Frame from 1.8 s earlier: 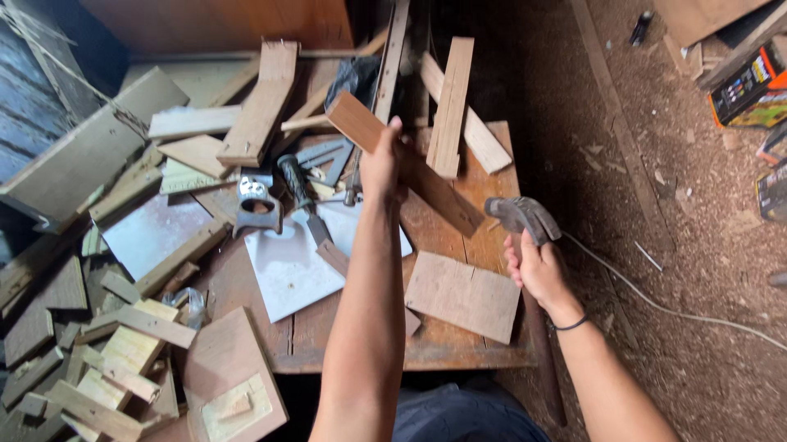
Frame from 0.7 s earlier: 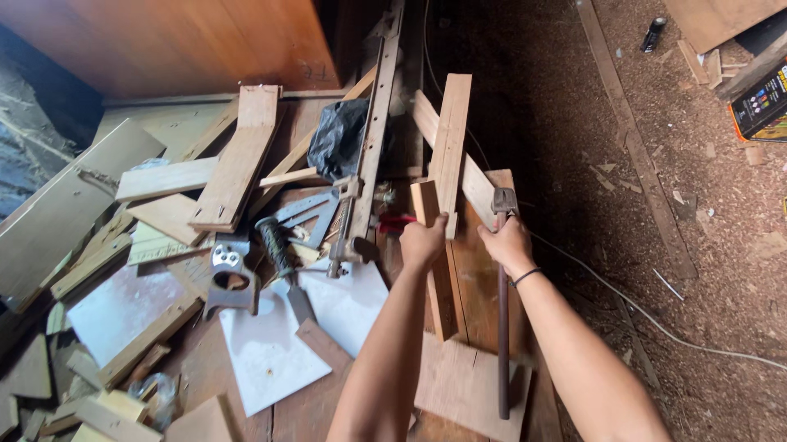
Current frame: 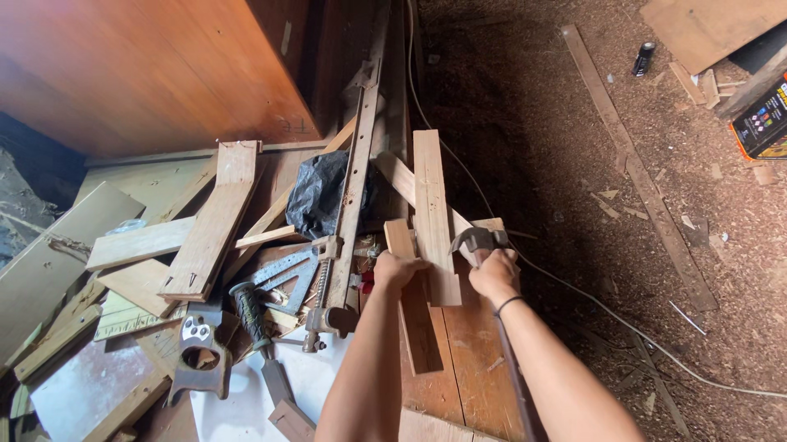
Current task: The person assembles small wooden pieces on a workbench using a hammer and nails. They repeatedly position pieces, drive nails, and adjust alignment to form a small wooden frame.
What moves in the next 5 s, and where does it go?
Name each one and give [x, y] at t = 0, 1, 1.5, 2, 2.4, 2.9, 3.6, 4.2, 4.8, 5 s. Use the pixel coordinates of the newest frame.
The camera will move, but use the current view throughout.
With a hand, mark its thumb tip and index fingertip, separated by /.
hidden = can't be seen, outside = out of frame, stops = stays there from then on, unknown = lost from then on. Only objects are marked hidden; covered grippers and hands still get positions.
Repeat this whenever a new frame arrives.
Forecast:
claw hammer with wooden handle: [504, 325] [435, 313] [378, 395] [473, 398] [496, 325] [453, 322] [479, 346] stops
thick orange-brown wooden strip: [412, 296] [285, 335] [230, 391] [344, 355] [440, 407] [446, 412] [490, 416] outside outside outside
thin dark wooden strip with a nail: [299, 426] [299, 426] [299, 426] [299, 426] [299, 426] [299, 426] [299, 426] outside outside outside
crossed pair of pale planks: [432, 211] [261, 247] [97, 406] stops
left hand: [428, 262]/[408, 260] [268, 299]/[270, 287] [182, 368]/[194, 370] [315, 312]/[341, 322] [421, 348]/[438, 351] [422, 355]/[439, 358] [450, 381]/[464, 375] [371, 426]/[344, 403] [402, 427]/[397, 410] [406, 436]/[400, 414]
right hand: [475, 269]/[495, 255] [392, 260]/[395, 255] [300, 365]/[304, 346] [411, 335]/[418, 327] [462, 317]/[471, 303] [425, 302]/[416, 293] [459, 383]/[463, 358] [497, 391]/[479, 393] [534, 411]/[518, 403] [565, 422]/[552, 416]

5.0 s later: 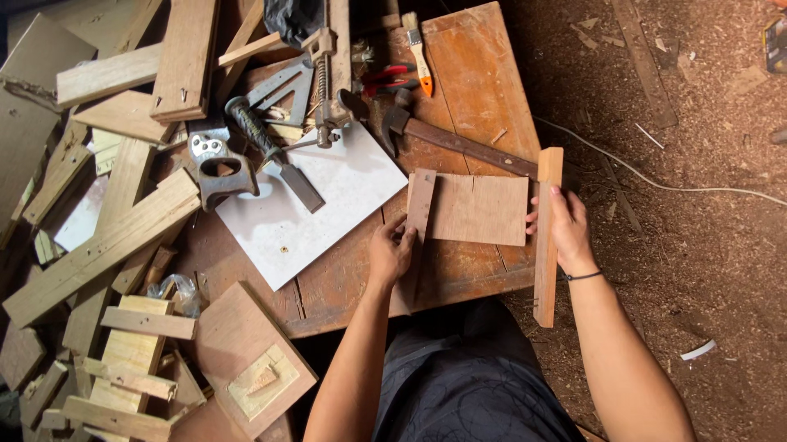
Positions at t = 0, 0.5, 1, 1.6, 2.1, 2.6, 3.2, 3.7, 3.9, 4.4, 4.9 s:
thick orange-brown wooden strip: [547, 237] [537, 246] [524, 246] [520, 246] [559, 248] [562, 226] [525, 247] [526, 252] [533, 252] [534, 244] [527, 244]
left hand: [412, 229]/[404, 216] [410, 234]/[402, 212] [414, 238]/[404, 219] [412, 241]/[406, 210] [416, 234]/[404, 207] [414, 235]/[400, 213] [520, 223]/[500, 208] [528, 232]/[516, 216] [540, 232]/[527, 213] [541, 226]/[523, 202] [527, 226]/[512, 207]
right hand: [554, 188]/[540, 193] [537, 194]/[530, 198] [503, 214]/[530, 188] [499, 212]/[533, 189] [514, 250]/[510, 214] [571, 268]/[560, 266] [535, 307]/[508, 299] [572, 235]/[583, 205] [557, 206]/[569, 182] [531, 197]/[550, 170] [519, 203]/[544, 171]

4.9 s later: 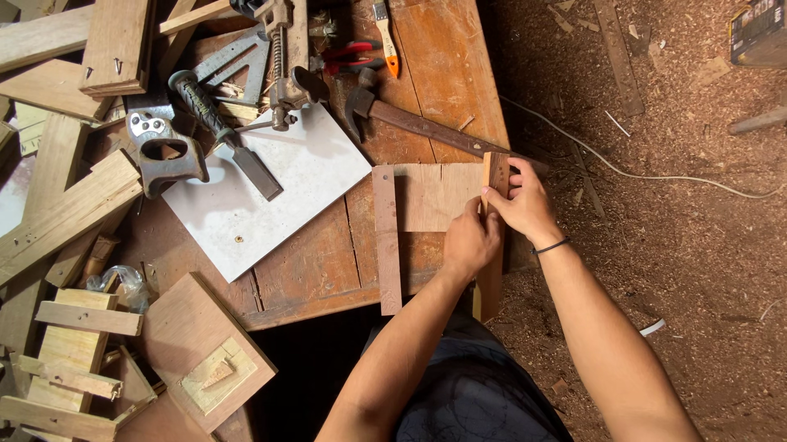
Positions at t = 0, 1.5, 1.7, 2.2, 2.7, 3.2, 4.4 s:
claw hammer with wooden handle: [443, 134] [496, 116] [521, 143] [622, 250] [568, 263] [570, 242] [556, 200]
thick orange-brown wooden strip: [492, 236] [473, 231] [474, 233] [470, 237] [472, 229] [473, 232] [484, 230]
small rectangular plywood panel: [435, 196] [422, 187] [425, 191] [427, 190] [428, 190] [425, 194] [430, 188]
left hand: [492, 217]/[478, 198] [479, 193]/[439, 156] [491, 215]/[443, 173] [479, 210]/[444, 168] [493, 200]/[455, 157] [494, 197]/[458, 154] [501, 199]/[457, 162]
right hand: [485, 194]/[511, 161] [451, 119]/[460, 103] [507, 155]/[509, 149] [611, 238]/[604, 247] [547, 238]/[552, 225] [541, 186]/[549, 166] [520, 150]/[531, 164]

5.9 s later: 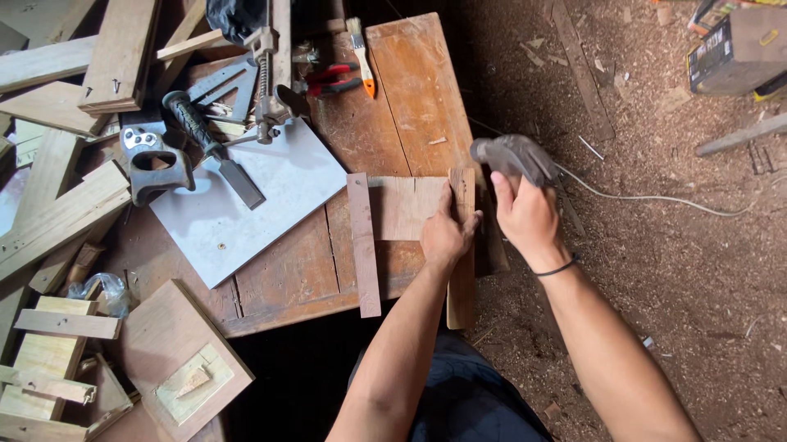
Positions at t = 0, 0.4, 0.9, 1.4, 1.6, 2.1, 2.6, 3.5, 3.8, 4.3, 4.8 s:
claw hammer with wooden handle: [531, 221] [526, 221] [505, 226] [516, 207] [503, 214] [530, 212] [511, 227] [507, 227] [507, 222] [508, 225] [513, 216]
thick orange-brown wooden strip: [461, 248] [463, 249] [460, 246] [458, 237] [459, 239] [450, 247] [448, 247] [446, 250] [446, 244] [446, 249] [441, 240]
small rectangular plywood panel: [411, 207] [411, 208] [409, 206] [407, 199] [408, 200] [408, 202] [406, 196] [404, 199] [404, 192] [403, 200] [397, 193]
left hand: [480, 215]/[442, 178] [480, 213]/[442, 178] [479, 211]/[443, 178] [477, 211]/[441, 177] [478, 213]/[440, 178] [474, 228]/[441, 190] [463, 208]/[432, 182] [461, 206]/[433, 182] [464, 209]/[429, 181] [467, 226]/[426, 191] [459, 222]/[420, 192]
right hand: [494, 176]/[506, 166] [496, 176]/[504, 197] [475, 191]/[493, 191] [480, 178]/[490, 197] [473, 184]/[485, 181] [492, 176]/[509, 183] [480, 197]/[489, 220] [477, 194]/[486, 210] [478, 190]/[489, 201] [477, 197]/[488, 205] [478, 181]/[491, 195]

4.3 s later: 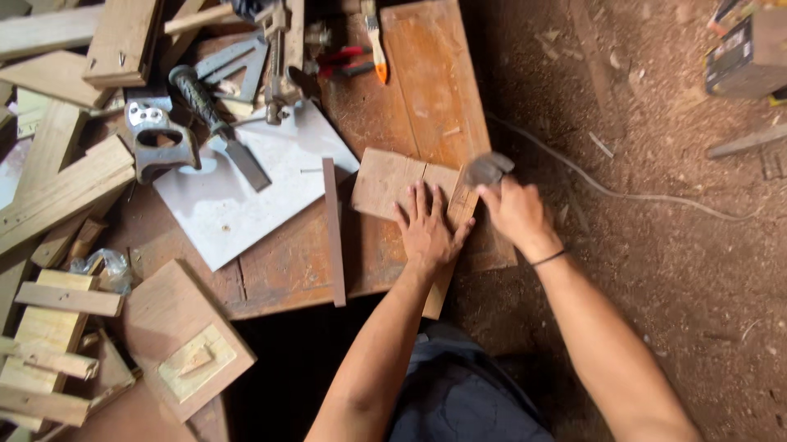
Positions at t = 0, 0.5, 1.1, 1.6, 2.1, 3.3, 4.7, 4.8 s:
claw hammer with wooden handle: [514, 219] [520, 210] [494, 220] [497, 209] [509, 209] [500, 212] [515, 226] [530, 230]
left hand: [472, 218]/[432, 181] [464, 214]/[426, 182] [463, 211]/[423, 181] [463, 225]/[424, 188] [466, 241]/[438, 190] [467, 242]/[441, 186] [466, 225]/[440, 190] [466, 225]/[440, 191]
right hand: [484, 189]/[495, 197] [487, 173]/[498, 187] [472, 190]/[482, 206] [466, 180]/[477, 191] [481, 170]/[490, 176] [469, 177]/[485, 180] [487, 195]/[499, 214] [501, 185]/[505, 184]

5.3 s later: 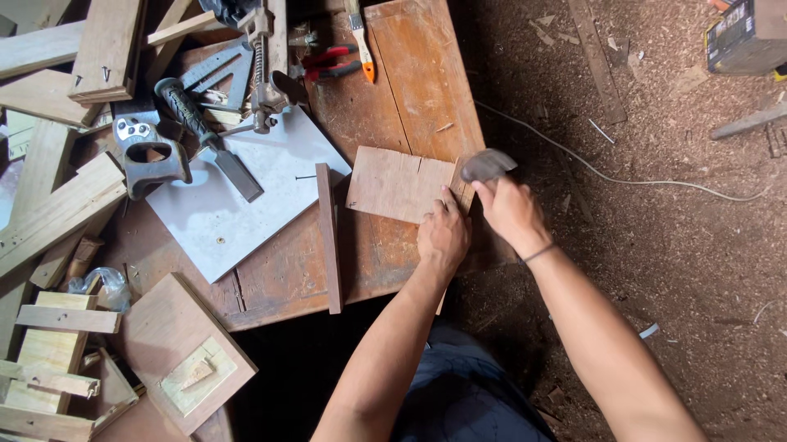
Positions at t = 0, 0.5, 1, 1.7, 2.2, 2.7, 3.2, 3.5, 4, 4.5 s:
claw hammer with wooden handle: [512, 216] [522, 206] [537, 229] [533, 217] [519, 217] [513, 208] [539, 232] [542, 231] [539, 224] [527, 227]
thick orange-brown wooden strip: [449, 237] [453, 237] [450, 237] [450, 231] [452, 229] [451, 226] [451, 224] [452, 214] [425, 191] [403, 198]
small rectangular plywood panel: [405, 187] [409, 189] [405, 188] [405, 184] [409, 184] [406, 176] [406, 178] [409, 170] [453, 140] [436, 147]
left hand: [470, 220]/[441, 186] [470, 220]/[440, 185] [468, 219]/[439, 185] [469, 220]/[439, 184] [472, 219]/[443, 182] [472, 216]/[443, 187] [468, 223]/[438, 196] [468, 206]/[437, 187] [432, 162]/[442, 159] [418, 169]/[414, 174]
right hand: [484, 183]/[493, 195] [490, 173]/[501, 188] [503, 166]/[505, 159] [498, 167]/[504, 180] [493, 170]/[498, 198] [476, 172]/[493, 179] [502, 181]/[512, 202] [509, 168]/[519, 190] [526, 158]/[527, 178] [513, 161]/[517, 180]

